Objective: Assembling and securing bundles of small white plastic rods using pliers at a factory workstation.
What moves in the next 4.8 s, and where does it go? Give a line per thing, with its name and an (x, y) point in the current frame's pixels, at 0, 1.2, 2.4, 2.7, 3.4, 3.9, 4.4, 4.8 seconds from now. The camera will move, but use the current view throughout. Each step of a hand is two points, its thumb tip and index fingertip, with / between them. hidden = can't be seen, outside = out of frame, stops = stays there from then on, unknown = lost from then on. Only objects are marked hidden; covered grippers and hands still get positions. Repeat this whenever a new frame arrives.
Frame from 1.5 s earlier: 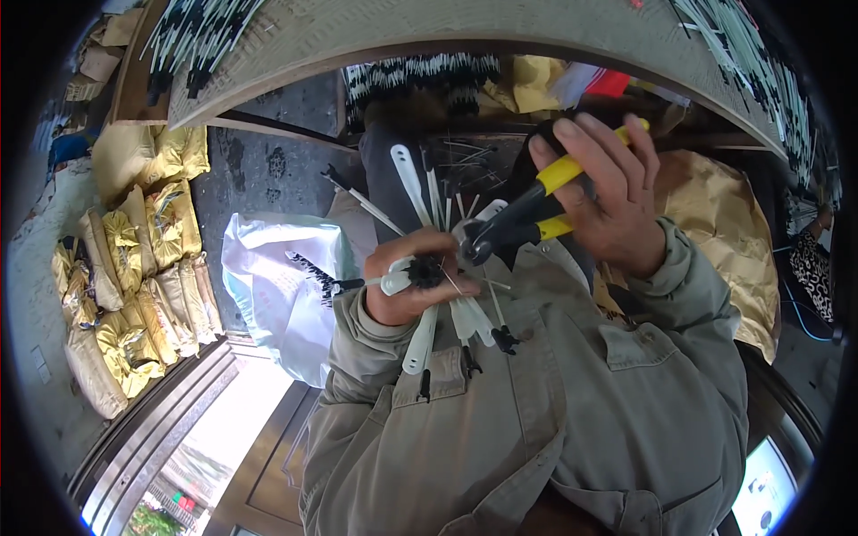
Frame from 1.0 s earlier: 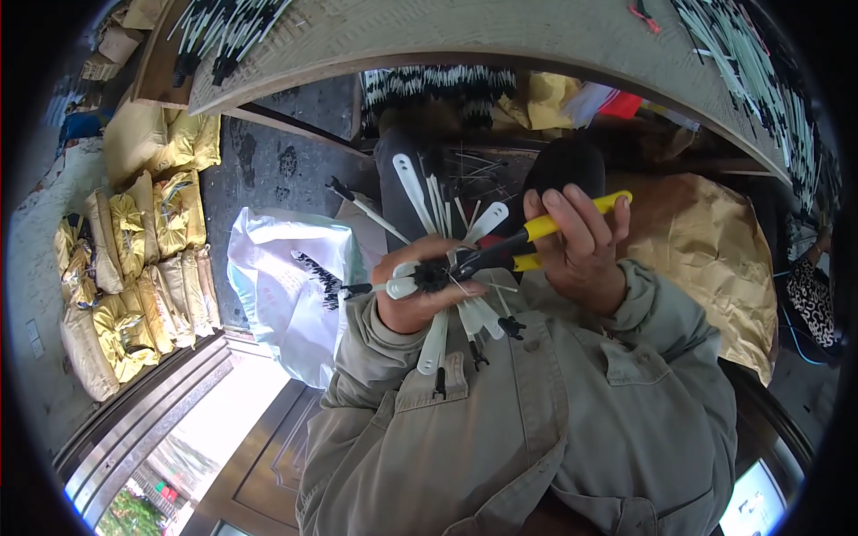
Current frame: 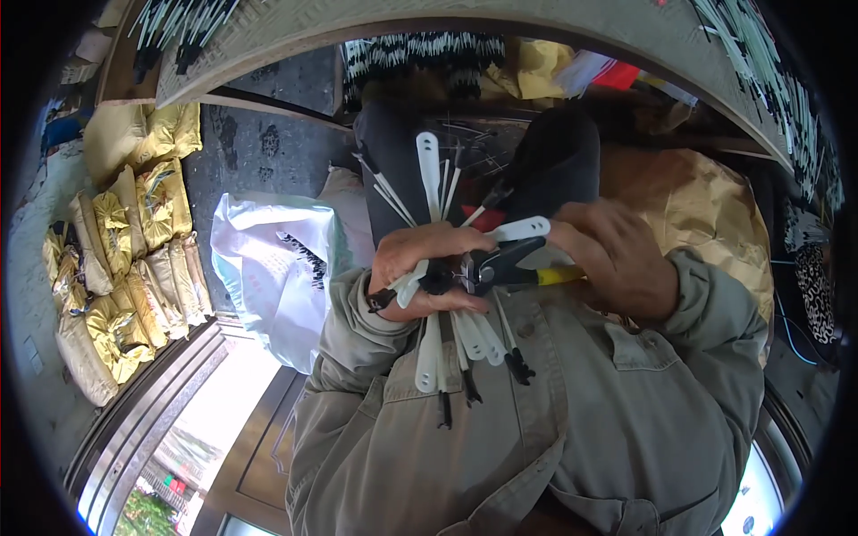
yellow-handled pliers: (523, 265) (526, 243) (504, 244) (518, 249) (505, 242) (500, 242) (528, 294) (530, 293)
white rod bundle with black hub: (437, 276) (451, 265) (438, 273) (442, 279) (423, 272) (425, 271) (447, 284) (453, 284)
left hand: (483, 327)/(486, 248) (498, 296)/(479, 229) (492, 295)/(472, 230) (493, 302)/(476, 236) (481, 304)/(464, 231) (481, 303)/(460, 231) (468, 351)/(479, 263) (477, 350)/(486, 266)
right hand: (563, 298)/(538, 242) (567, 253)/(550, 226) (523, 245)/(512, 224) (553, 234)/(539, 218) (527, 243)/(524, 219) (516, 250)/(514, 227) (562, 313)/(565, 326) (552, 325)/(564, 328)

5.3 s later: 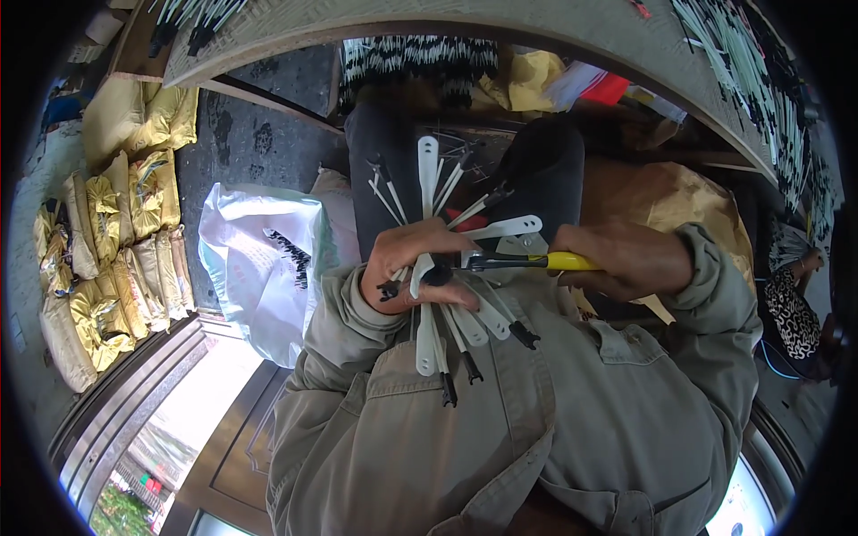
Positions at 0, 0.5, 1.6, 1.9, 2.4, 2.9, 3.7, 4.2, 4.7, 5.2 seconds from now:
yellow-handled pliers: (536, 261) (533, 156) (610, 4) (635, 19) stops
white rod bundle with black hub: (437, 271) (393, 172) outside outside outside hidden hidden hidden hidden hidden
bunch of black-tipped white rods: hidden hidden hidden hidden (739, 10) (589, 6) (564, 25) (564, 33) (583, 84) (579, 37)
left hand: (474, 319)/(471, 250) (413, 205)/(406, 162) outside outside (485, 15)/outside outside outside outside (593, 61)/(605, 69) (574, 3)/outside
right hand: (570, 286)/(559, 260) (550, 185)/(552, 146) (613, 40)/(633, 25) (710, 34)/(719, 42) (728, 37)/(728, 44) (602, 139)/(613, 133) (599, 95)/(583, 108) (675, 6)/(679, 6) (813, 165)/(815, 155) (684, 49)/(682, 47)

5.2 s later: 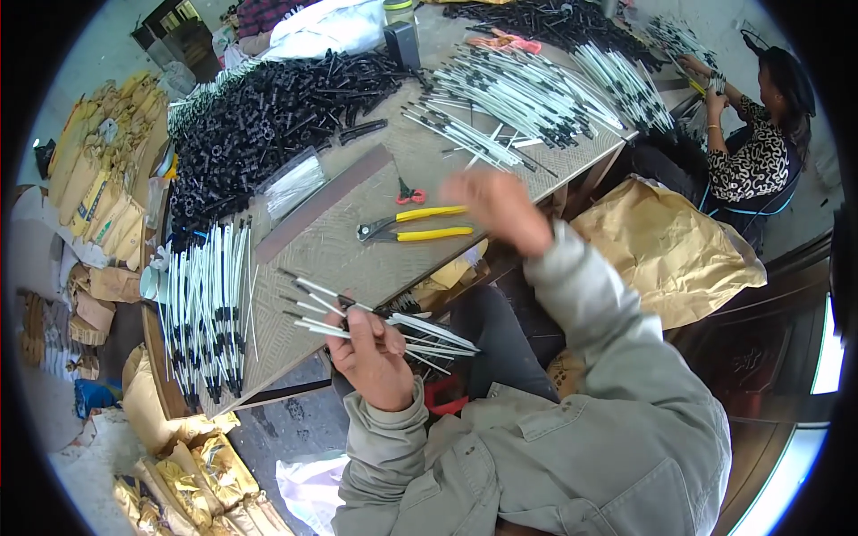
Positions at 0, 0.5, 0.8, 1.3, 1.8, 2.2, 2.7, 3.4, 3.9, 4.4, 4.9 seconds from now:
bunch of black-tipped white rods: (375, 326) (374, 352) (401, 337) (373, 345) (383, 356) (386, 326) (364, 346) (457, 343) (420, 325) (375, 336) (421, 346)
left hand: (355, 315)/(347, 293) (366, 342)/(359, 318) (384, 319)/(407, 300) (352, 328)/(356, 314) (373, 340)/(379, 318) (368, 317)/(372, 287) (325, 334)/(326, 318) (453, 312)/(467, 297) (409, 300)/(414, 290) (336, 325)/(330, 319) (431, 342)/(443, 327)
right hand: (455, 207)/(457, 202) (500, 97)/(504, 98) (580, 194)/(568, 189) (451, 226)/(449, 221) (475, 131)/(482, 129) (464, 324)/(466, 314) (502, 106)/(510, 96) (648, 291)/(635, 292) (469, 336)/(474, 327) (492, 103)/(501, 94) (485, 113)/(488, 101)

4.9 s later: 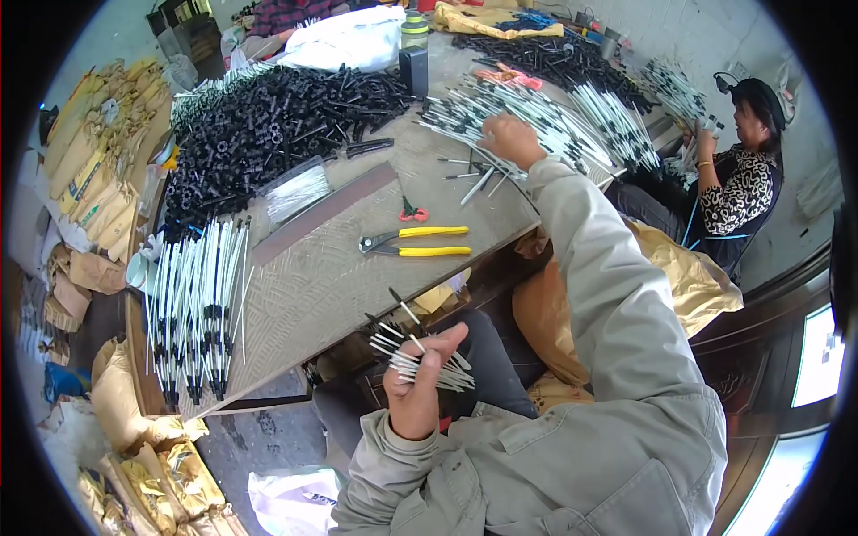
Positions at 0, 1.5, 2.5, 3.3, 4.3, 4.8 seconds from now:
bunch of black-tipped white rods: (421, 356) (397, 348) (415, 366) (395, 365) (311, 369) (325, 402)
left hand: (432, 352)/(443, 339) (399, 331)/(396, 312) (392, 344)/(403, 332) (383, 354)/(392, 334) (289, 350)/(286, 321) (352, 401)/(350, 379)
right hand: (485, 141)/(489, 130) (460, 326)/(459, 311) (511, 138)/(515, 138) (504, 127)/(505, 123) (401, 336)/(406, 334) (408, 392)/(397, 372)

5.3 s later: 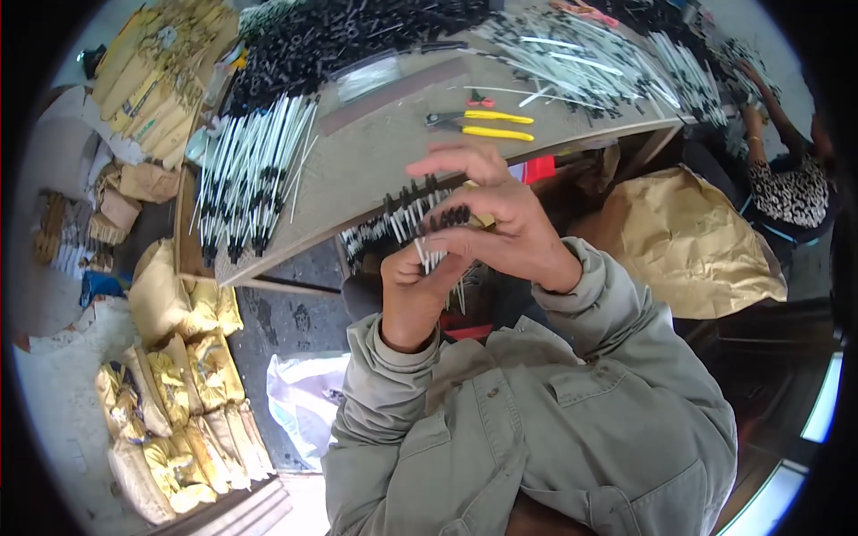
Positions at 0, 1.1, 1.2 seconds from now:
bunch of black-tipped white rods: (426, 234) (356, 194) (352, 190)
left hand: (460, 259)/(465, 249) (385, 201)/(400, 180) (378, 191)/(395, 174)
right hand: (440, 250)/(439, 230) (442, 271)/(412, 306) (441, 279)/(414, 310)

